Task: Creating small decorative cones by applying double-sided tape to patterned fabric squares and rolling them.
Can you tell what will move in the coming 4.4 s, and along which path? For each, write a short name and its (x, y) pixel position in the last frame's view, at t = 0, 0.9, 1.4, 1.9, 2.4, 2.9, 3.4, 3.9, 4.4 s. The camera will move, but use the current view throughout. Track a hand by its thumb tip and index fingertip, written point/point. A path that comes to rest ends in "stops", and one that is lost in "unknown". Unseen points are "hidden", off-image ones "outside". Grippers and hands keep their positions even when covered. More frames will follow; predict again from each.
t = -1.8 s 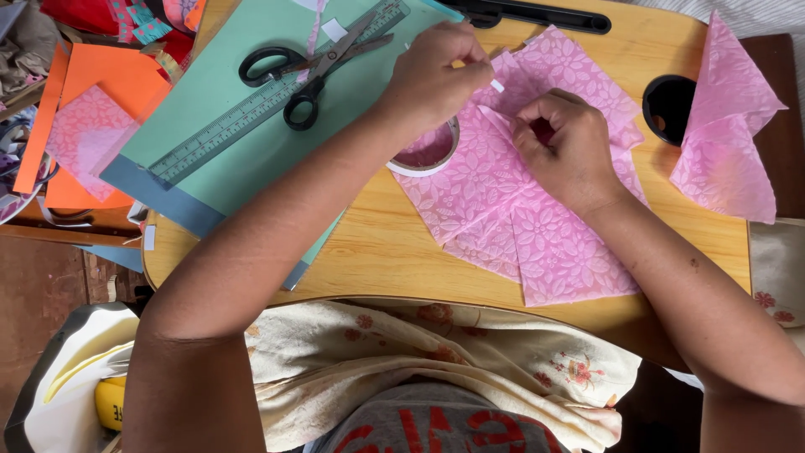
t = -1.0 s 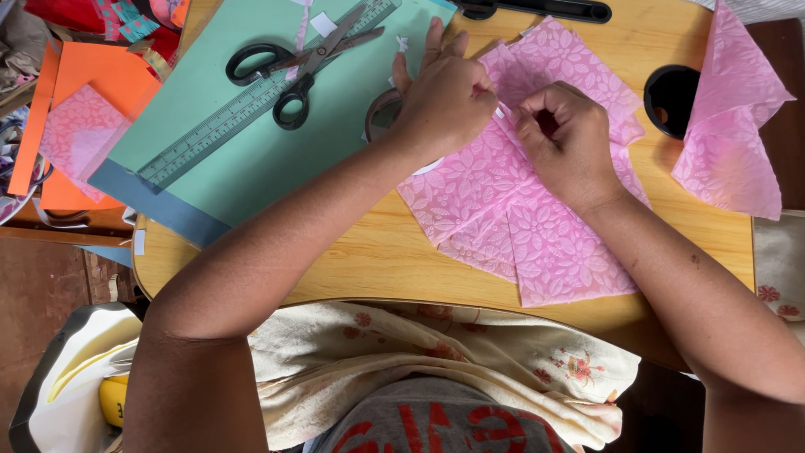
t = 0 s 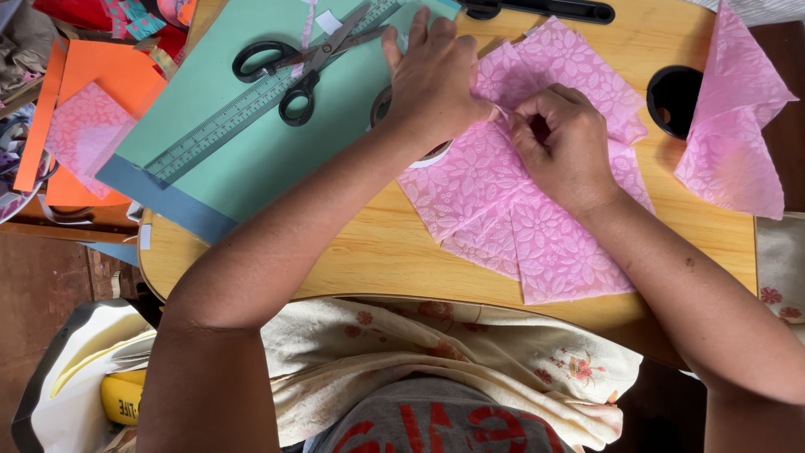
left hand: (487, 110)/(466, 80) (486, 116)/(494, 134) (480, 118)/(495, 128) (490, 133)/(482, 143) (482, 122)/(489, 130) (479, 129)/(475, 144) (477, 120)/(473, 131) (473, 113)/(479, 129) (474, 105)/(480, 85)

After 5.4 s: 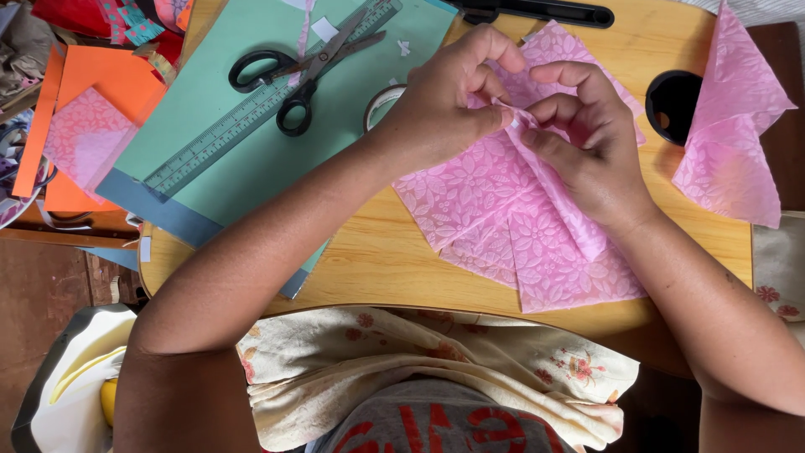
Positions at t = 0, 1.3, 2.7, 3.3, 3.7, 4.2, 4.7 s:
left hand: (500, 117)/(516, 70) (499, 121)/(502, 138) (503, 125)/(494, 147) (502, 126)/(491, 153) (501, 129)/(493, 147) (439, 34)/(423, 53) (497, 98)/(506, 95)
right hand: (532, 142)/(536, 77) (517, 140)/(556, 56) (516, 151)/(554, 61) (515, 151)/(553, 59) (516, 151)/(555, 59) (515, 147)/(544, 69) (514, 144)/(531, 75)

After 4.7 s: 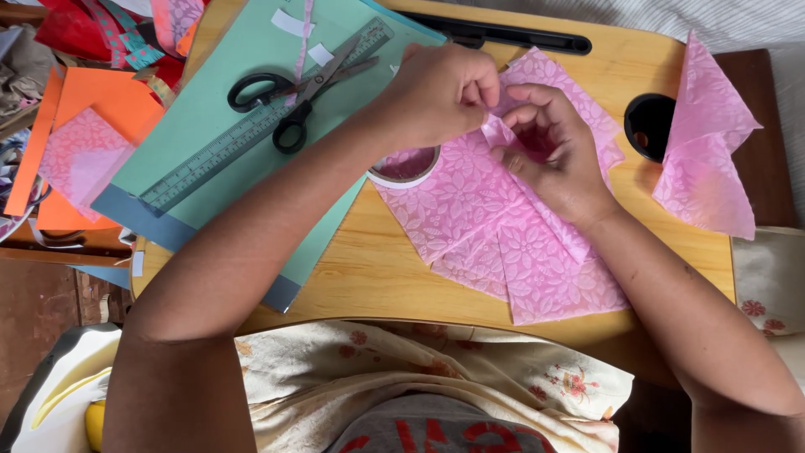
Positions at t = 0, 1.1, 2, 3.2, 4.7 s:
pink patterned fabric square rolled into a cone: (533, 194) (509, 159) (510, 153) (506, 159) (502, 168)
left hand: (479, 114)/(487, 111) (464, 118)/(475, 121) (454, 109)/(478, 96) (465, 111)/(471, 120) (456, 112)/(453, 111)
right hand: (497, 157)/(508, 93) (491, 171)/(488, 121) (498, 169)/(496, 111) (491, 172)/(484, 130) (483, 183)/(476, 155)

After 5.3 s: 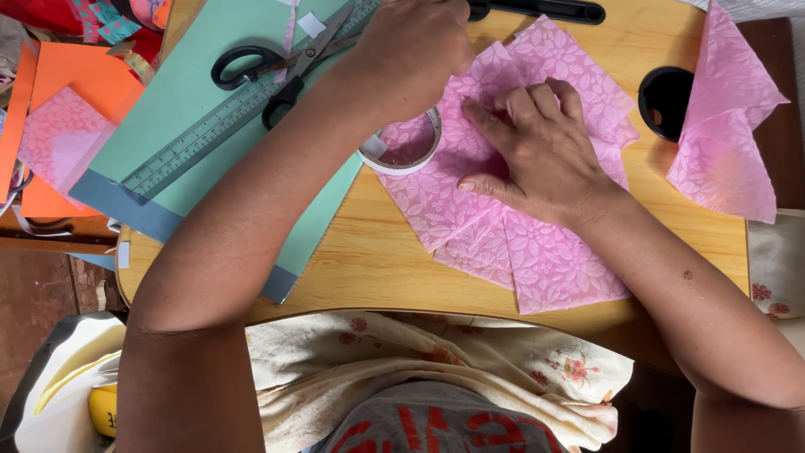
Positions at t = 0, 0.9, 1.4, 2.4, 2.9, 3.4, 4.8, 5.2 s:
pink patterned fabric square rolled into a cone: (491, 138) (561, 161) (549, 146) (494, 116) (530, 73) (568, 40) (540, 54) (556, 40)
left hand: (426, 65)/(446, 77) (450, 83)/(480, 66) (479, 23)/(489, 10) outside outside (486, 88)/(520, 31) (496, 63)/(501, 24) (506, 57)/(515, 67)
right hand: (459, 183)/(471, 103) (541, 144)/(537, 85) (559, 139)/(546, 93) outside/(471, 41) outside outside outside outside

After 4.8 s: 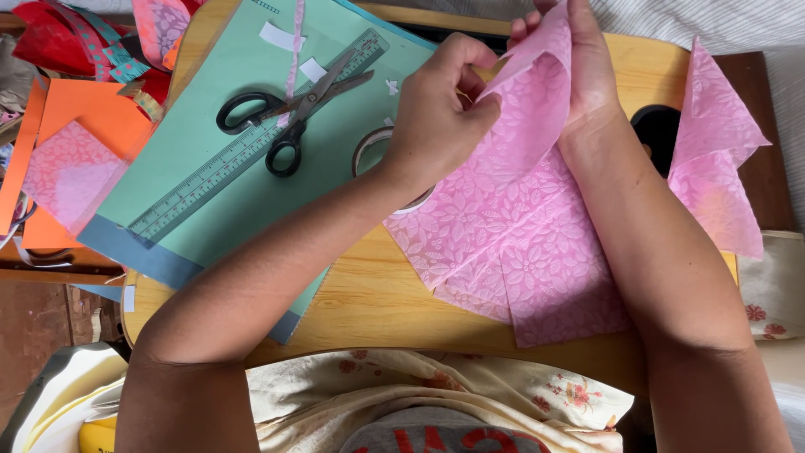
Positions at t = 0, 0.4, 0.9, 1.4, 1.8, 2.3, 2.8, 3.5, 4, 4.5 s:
pink patterned fabric square rolled into a cone: (531, 101) (540, 89) (444, 119) stops
roll of white double-sided tape: (391, 169) (391, 169) (391, 169) (388, 132) (393, 96) (397, 96) (397, 115) (404, 122) (404, 122) (409, 125)
black-handled scissors: (294, 111) (294, 111) (294, 111) (294, 111) (294, 111) (294, 111) (294, 107) (293, 102) (278, 89) (280, 92)
left hand: (490, 105)/(494, 72) (500, 102)/(508, 111) (416, 112)/(416, 107) (377, 87)/(373, 83) (388, 93)/(371, 51) (425, 145)/(405, 136) (364, 109)/(345, 105) (264, 110)/(281, 94) (256, 107)/(272, 70) (232, 127)/(276, 70)
right hand: outside (578, 1)/outside outside (451, 79)/(434, 57) (445, 116)/(441, 33) (424, 124)/(426, 49) (421, 124)/(417, 63) (432, 133)/(420, 66) (428, 128)/(424, 66) (429, 133)/(434, 67)

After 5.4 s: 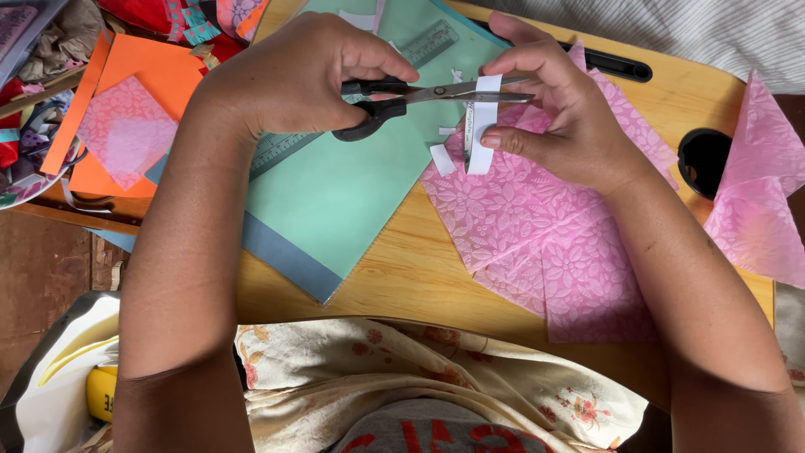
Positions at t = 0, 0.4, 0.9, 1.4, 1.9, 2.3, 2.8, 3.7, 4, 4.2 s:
pink patterned fabric square rolled into a cone: (538, 120) (538, 120) (538, 120) (538, 120) (538, 120) (580, 98) (604, 94) (582, 97) stops
roll of white double-sided tape: (481, 127) (480, 127) (443, 127) (456, 123) stops
black-handled scissors: (413, 96) (401, 91) (363, 75) stops
small white piece of tape: hidden (480, 79) (431, 15) (525, 67) (534, 62) (545, 30) hidden hidden hidden hidden
left hand: (350, 125)/(408, 78) (344, 124)/(391, 83) (327, 104)/(327, 63) (490, 73)/(490, 55) (518, 62)/(505, 70) (529, 92)/(539, 26) (538, 136)/(575, 39) (526, 112)/(558, 24) stops
right hand: (482, 146)/(492, 76) (478, 147)/(487, 72) (400, 135)/(434, 16) (596, 92)/(546, 63) (605, 110)/outside (606, 130)/(590, 121) (578, 142)/(613, 61) (578, 118)/(565, 95) (592, 119)/(578, 81) (589, 116)/(578, 99)

